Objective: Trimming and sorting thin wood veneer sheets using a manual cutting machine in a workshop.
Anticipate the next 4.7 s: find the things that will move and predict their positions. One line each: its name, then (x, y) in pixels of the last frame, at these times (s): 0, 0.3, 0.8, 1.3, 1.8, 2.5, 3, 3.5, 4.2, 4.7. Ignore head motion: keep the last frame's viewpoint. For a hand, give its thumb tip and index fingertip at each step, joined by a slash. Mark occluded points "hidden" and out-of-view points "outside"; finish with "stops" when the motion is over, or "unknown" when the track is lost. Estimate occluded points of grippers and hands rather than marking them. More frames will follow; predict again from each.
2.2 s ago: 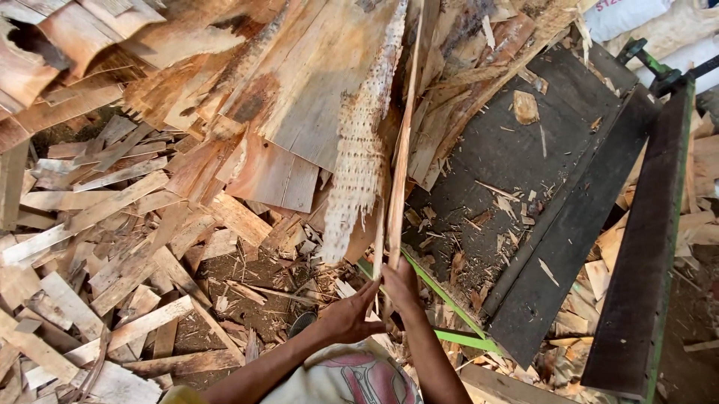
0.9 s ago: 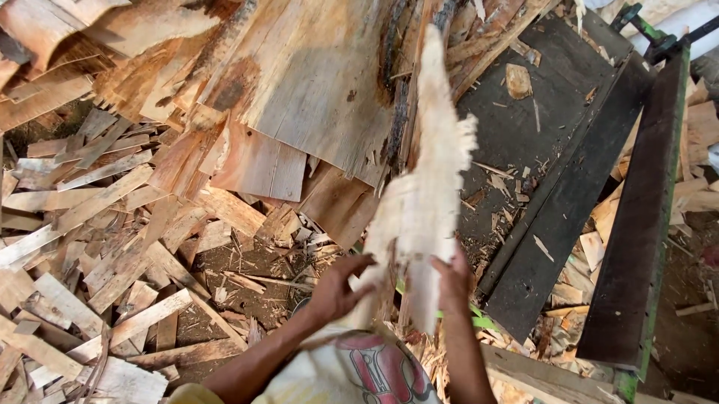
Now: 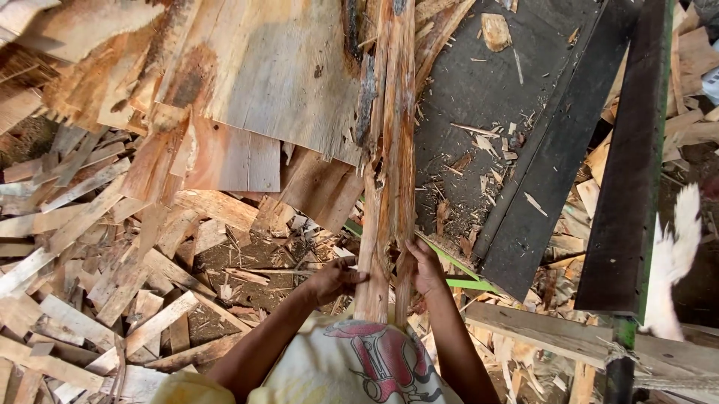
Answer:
long narrow orange-brown veneer strip: (391, 151) (405, 144) (536, 122) (554, 173) (543, 163) (564, 198) (529, 156) (619, 228) (654, 251) (672, 244)
green cutter blade lever with black handle: (631, 163) (631, 163) (631, 163) (631, 163) (631, 163) (631, 163) (631, 163) (631, 163) (701, 226) (673, 219)
left hand: (365, 271)/(372, 262) (373, 272)/(371, 254) (388, 265)/(389, 242) (381, 263)/(392, 245) (385, 268)/(391, 239) (369, 270)/(383, 262) (365, 283)/(370, 252) (424, 298)/(427, 280) (448, 304)/(445, 276) (475, 290)/(476, 272)
right hand: (406, 242)/(408, 234) (404, 240)/(425, 227) (435, 250)/(443, 238) (430, 260)/(438, 255) (424, 249)/(440, 242) (448, 249)/(451, 245) (433, 221)/(452, 214) (490, 273)/(519, 274) (569, 388)/(581, 351) (554, 381)/(571, 357)

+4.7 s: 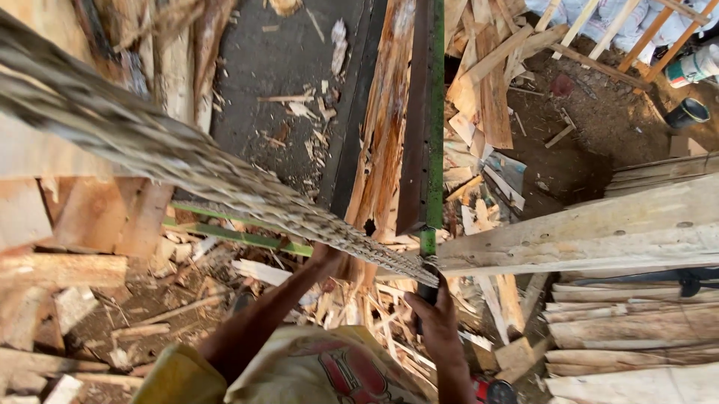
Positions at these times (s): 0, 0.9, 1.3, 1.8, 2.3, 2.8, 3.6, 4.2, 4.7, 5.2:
long narrow orange-brown veneer strip: (384, 129) (381, 140) (357, 133) (378, 108) (380, 95) (368, 122) (382, 137) (380, 125) (374, 134) (374, 139)
green cutter blade lever with black handle: (426, 107) (417, 134) (429, 130) (449, 110) (458, 106) (457, 112) (437, 112) (428, 107) (413, 117) (414, 124)
left hand: (352, 241)/(352, 225) (345, 246)/(346, 227) (307, 250)/(304, 245) (363, 235)/(344, 201) (342, 224)/(339, 206) (315, 221)/(320, 218) (351, 240)/(347, 223) (355, 232)/(348, 215) (355, 231)/(351, 215) (355, 217)/(351, 207)
right hand: (406, 294)/(423, 266) (377, 298)/(394, 284) (394, 293)/(406, 271) (403, 289)/(414, 278) (412, 289)/(419, 274) (416, 288)/(421, 278) (415, 289)/(419, 282) (414, 299)/(408, 296) (402, 293)/(407, 288) (396, 289)/(404, 287)

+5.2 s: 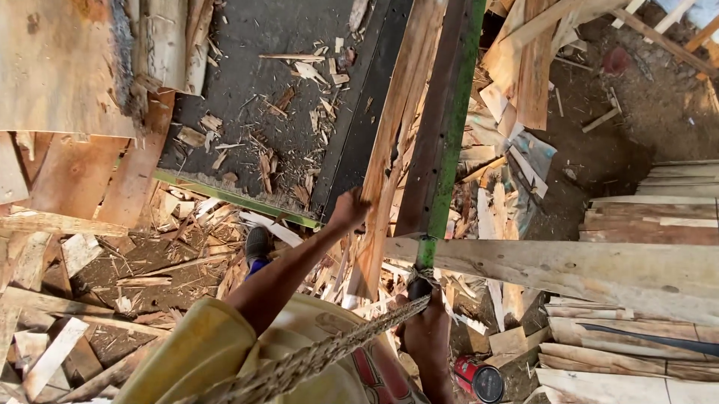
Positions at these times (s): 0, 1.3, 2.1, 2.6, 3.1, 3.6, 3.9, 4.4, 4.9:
long narrow orange-brown veneer strip: (399, 118) (391, 114) (406, 120) (402, 82) (323, 53) (251, 75) (250, 108) (242, 118) (252, 102)
green cutter blade lever with black handle: (447, 112) (445, 130) (471, 115) (471, 115) (471, 115) (471, 115) (471, 115) (465, 120) (461, 121)
left hand: (369, 203)/(366, 191) (363, 180)/(363, 177) (382, 131)/(392, 141) (398, 75)/(405, 84) outside (218, 52)/(214, 50) (284, 117)/(286, 120) (313, 135)/(292, 135) (316, 122)/(305, 126)
right hand: (402, 294)/(411, 292) (398, 295)/(407, 289) (376, 289)/(379, 260) (378, 260)/(382, 244) (419, 221)/(422, 211) (459, 217)/(460, 208) (459, 274)/(449, 251) (408, 305)/(436, 267) (420, 297)/(433, 279)

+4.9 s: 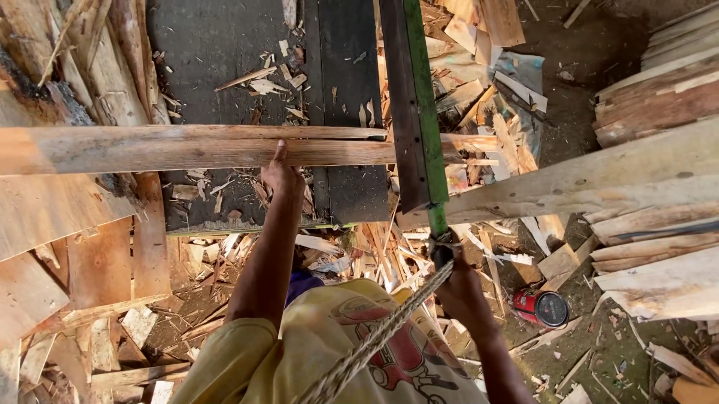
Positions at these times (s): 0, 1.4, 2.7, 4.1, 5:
long narrow orange-brown veneer strip: (213, 148) (323, 130) outside hidden hidden
green cutter blade lever with black handle: (411, 90) (400, 95) (346, 40) stops
wide grey-tan notched veneer sheet: (39, 202) (39, 202) (39, 202) (39, 202) outside
left hand: (280, 142)/(273, 149) (322, 251)/(318, 253) (132, 335)/(130, 323) outside outside
right hand: (437, 272)/(444, 250) (428, 283)/(433, 268) (383, 284)/(377, 266) (119, 293)/(124, 268) (94, 219)/(98, 222)

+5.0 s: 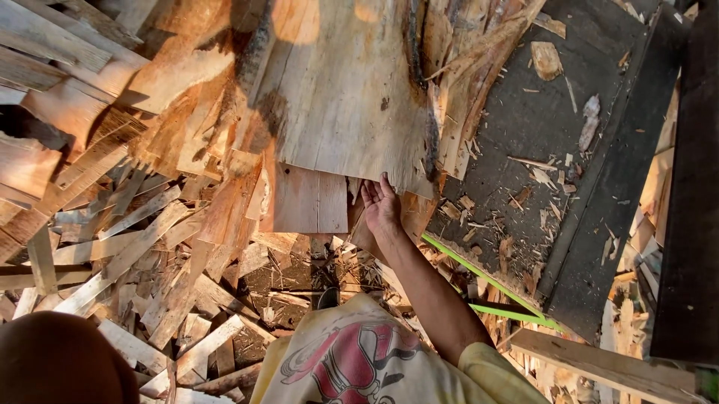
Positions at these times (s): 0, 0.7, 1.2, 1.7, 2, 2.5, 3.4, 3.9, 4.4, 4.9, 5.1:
wide grey-tan notched veneer sheet: (348, 90) (391, 123) (393, 144) (398, 135) (403, 150) (430, 114) (474, 148) (520, 185) (492, 178) (490, 180) (459, 199)
long curved dark bark strip: (413, 45) (413, 45) (413, 45) (413, 45) (413, 45) (413, 45) (413, 45) (448, 138) (426, 137) (301, 100) (261, 84)
short dark bark stick: hidden hidden hidden hidden hidden hidden hidden hidden hidden (376, 42) (400, 92)
left hand: (250, 227)/(236, 199) (296, 217)/(277, 198) (315, 236)/(313, 231) (301, 236)/(314, 233) (299, 213)/(325, 227) (362, 199)/(355, 190) (488, 234)/(460, 204) (456, 130)/(467, 136) (419, 131)/(426, 138) (310, 101)/(304, 96) (284, 112)/(276, 101)
right hand: (384, 174)/(379, 176) (466, 246)/(462, 246) (459, 262)/(455, 257) (470, 259)/(468, 254) (461, 272)/(462, 265) (474, 214)/(477, 227) unknown

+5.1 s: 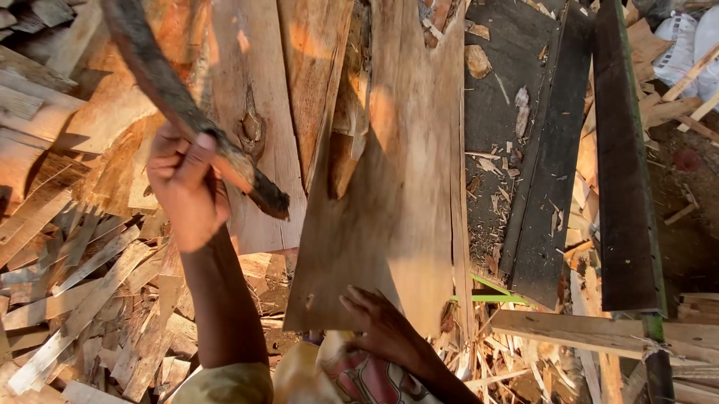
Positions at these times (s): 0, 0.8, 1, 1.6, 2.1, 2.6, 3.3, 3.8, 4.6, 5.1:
green cutter blade lever with black handle: (625, 157) (625, 157) (625, 157) (625, 157) (625, 157) (625, 157) (625, 157) (625, 157) (625, 157) (695, 220)
wide grey-tan notched veneer sheet: (399, 191) (402, 215) (402, 215) (414, 211) (406, 217) (418, 223) (434, 239) (486, 239) (536, 215) (537, 221)
long curved dark bark strip: (185, 112) (504, 399) (466, 399) hidden hidden hidden hidden hidden hidden hidden
short dark bark stick: (325, 101) (455, 285) (455, 285) (455, 285) (443, 302) hidden hidden hidden hidden hidden
left hand: (210, 136)/(199, 126) (370, 338)/(372, 335) (320, 313)/(328, 304) (328, 310)/(323, 299) (323, 318)/(327, 316) (341, 336)/(347, 333) (356, 356)/(362, 352) (365, 343)/(367, 334) (402, 298)/(397, 290) (398, 316)/(406, 306)
right hand: (343, 343)/(346, 290) (454, 361)/(448, 350) (454, 367)/(446, 366) (419, 294)/(426, 268) (408, 281)/(414, 277) (458, 324)/(454, 312) (450, 295)/(454, 279) (482, 313)/(478, 290) (582, 361)/(561, 336) (581, 365)/(575, 339)

